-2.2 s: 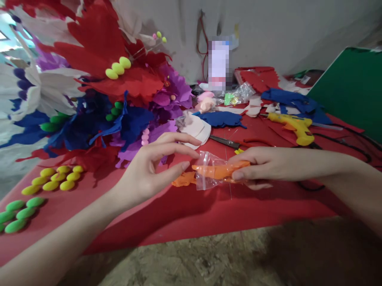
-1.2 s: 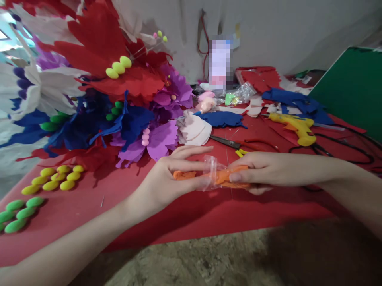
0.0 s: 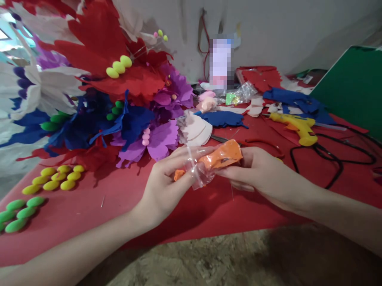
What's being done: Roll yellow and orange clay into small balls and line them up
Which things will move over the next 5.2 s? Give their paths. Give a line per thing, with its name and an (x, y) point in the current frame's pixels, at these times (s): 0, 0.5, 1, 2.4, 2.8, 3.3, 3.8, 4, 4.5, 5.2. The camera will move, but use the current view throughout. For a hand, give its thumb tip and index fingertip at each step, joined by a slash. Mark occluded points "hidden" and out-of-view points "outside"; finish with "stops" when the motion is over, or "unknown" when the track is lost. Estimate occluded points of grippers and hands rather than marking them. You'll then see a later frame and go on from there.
clear zip bag with orange clay: (213, 160) (216, 157) (216, 170) (212, 169) (213, 171) (211, 175) (214, 177) (215, 175) (232, 142) (224, 154)
lump of orange clay: (180, 175) (180, 175) (180, 175) (180, 175) (180, 175) (180, 175) (180, 175) (180, 175) (180, 175) (186, 180)
left hand: (205, 164)/(219, 154) (206, 173)/(218, 150) (212, 179)/(222, 169) (219, 180)/(225, 161) (225, 185)/(233, 163) (216, 180)/(231, 171) (226, 180)/(227, 181) (219, 178)/(221, 180) (174, 162)/(181, 162) (184, 171)/(194, 161)
right hand: (212, 172)/(216, 176) (211, 174)/(221, 176) (210, 190)/(220, 188) (215, 156)/(211, 166) (216, 164)/(205, 165) (218, 167)/(192, 162) (214, 162)/(203, 164) (213, 157)/(204, 169) (234, 124)/(227, 130) (228, 133)/(220, 143)

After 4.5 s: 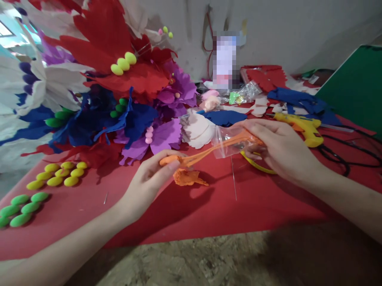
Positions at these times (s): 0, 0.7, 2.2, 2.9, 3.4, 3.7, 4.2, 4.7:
clear zip bag with orange clay: (236, 141) (229, 153) (234, 159) (233, 161) (230, 163) (227, 170) (227, 171) (253, 131)
lump of orange clay: (189, 177) (190, 179) (197, 178) stops
left hand: (178, 160)/(184, 160) (187, 169)/(197, 160) (205, 155)/(208, 150) (208, 162)/(206, 162) (219, 167)/(231, 166) (224, 175)/(234, 180) (235, 185)/(236, 177) (203, 163)/(205, 166)
right hand: (239, 123)/(231, 129) (233, 132)/(224, 143) (250, 136)/(229, 140) (246, 141)/(224, 146) (243, 145)/(222, 148) (234, 156)/(213, 155) (232, 158)/(212, 156) (264, 112)/(245, 112)

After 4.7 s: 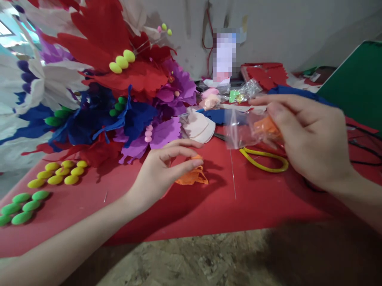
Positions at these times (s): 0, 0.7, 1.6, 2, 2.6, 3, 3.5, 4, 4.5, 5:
clear zip bag with orange clay: (252, 130) (233, 145) (212, 142) (214, 143) (228, 146) (231, 153) (226, 158) (224, 162) (223, 164) (220, 165)
left hand: (202, 161)/(204, 164) (201, 191)/(199, 155) (183, 132)/(194, 125) (190, 137)/(190, 129) (202, 152)/(199, 139) (214, 165)/(203, 154) (212, 166)/(226, 153) (221, 167)/(232, 153) (212, 162)/(236, 147) (230, 174)/(236, 152)
right hand: (264, 109)/(245, 110) (238, 126)/(225, 134) (231, 138)/(221, 141) (232, 136)/(224, 143) (242, 128)/(237, 141) (243, 124)/(245, 146) (242, 136)/(239, 152) (245, 143)/(241, 161) (242, 142)/(238, 156) (235, 145)/(231, 159)

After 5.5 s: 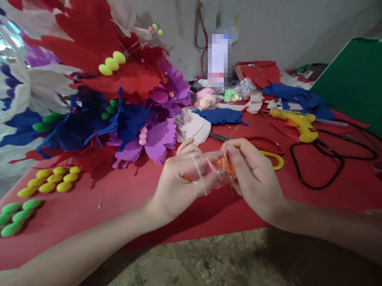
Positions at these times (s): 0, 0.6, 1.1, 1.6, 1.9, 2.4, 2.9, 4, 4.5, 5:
clear zip bag with orange clay: (215, 169) (216, 173) (216, 175) (216, 168) (217, 166) (218, 162) (233, 132) (223, 157) (220, 163) (223, 162)
left hand: (225, 170)/(229, 155) (225, 176)/(229, 165) (229, 181)/(233, 171) (218, 167)/(225, 160) (226, 173)/(228, 169) (217, 166)/(219, 166) (183, 173)/(189, 167) (192, 165)/(189, 163) (212, 169)/(223, 162) (231, 175)/(235, 166)
right hand: (228, 148)/(222, 160) (227, 150)/(220, 161) (229, 155)/(211, 146) (233, 147)/(220, 129) (233, 148)/(219, 139) (224, 143)/(227, 151) (244, 115)/(246, 121) (238, 138)/(233, 144) (236, 145)/(230, 150) (232, 149)/(226, 155)

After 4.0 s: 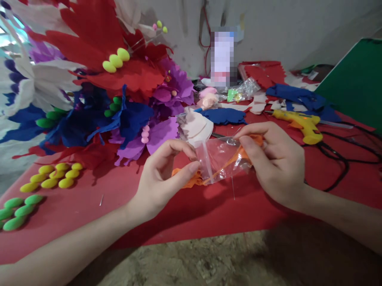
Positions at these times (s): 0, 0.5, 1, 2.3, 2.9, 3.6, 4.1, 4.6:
clear zip bag with orange clay: (227, 157) (224, 163) (227, 162) (222, 153) (208, 141) (205, 143) (221, 168) (232, 200)
left hand: (195, 164)/(193, 162) (215, 169)/(227, 162) (234, 175)/(239, 166) (179, 183)/(195, 169) (179, 188)/(195, 165) (200, 140)/(219, 142) (225, 178)/(237, 176) (220, 172)/(213, 192)
right hand: (243, 138)/(238, 143) (241, 145)/(234, 150) (236, 149)/(230, 155) (234, 133)/(228, 141) (216, 155)/(210, 144) (219, 149)/(208, 165) (219, 155)/(218, 161) (217, 171)/(227, 187)

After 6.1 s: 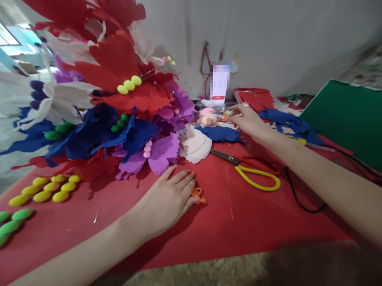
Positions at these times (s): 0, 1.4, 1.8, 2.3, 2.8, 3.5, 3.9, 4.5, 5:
lump of orange clay: (196, 195) (205, 175) (202, 174) (208, 192) hidden hidden (215, 206) (212, 201) (213, 206)
left hand: (199, 197)/(198, 184) (200, 144)/(206, 132) (196, 140)/(216, 137) (213, 148)/(226, 184) (223, 157)/(231, 129) (235, 236)/(247, 191) (194, 200)/(207, 182) (202, 203)/(205, 166) (196, 209)/(187, 217)

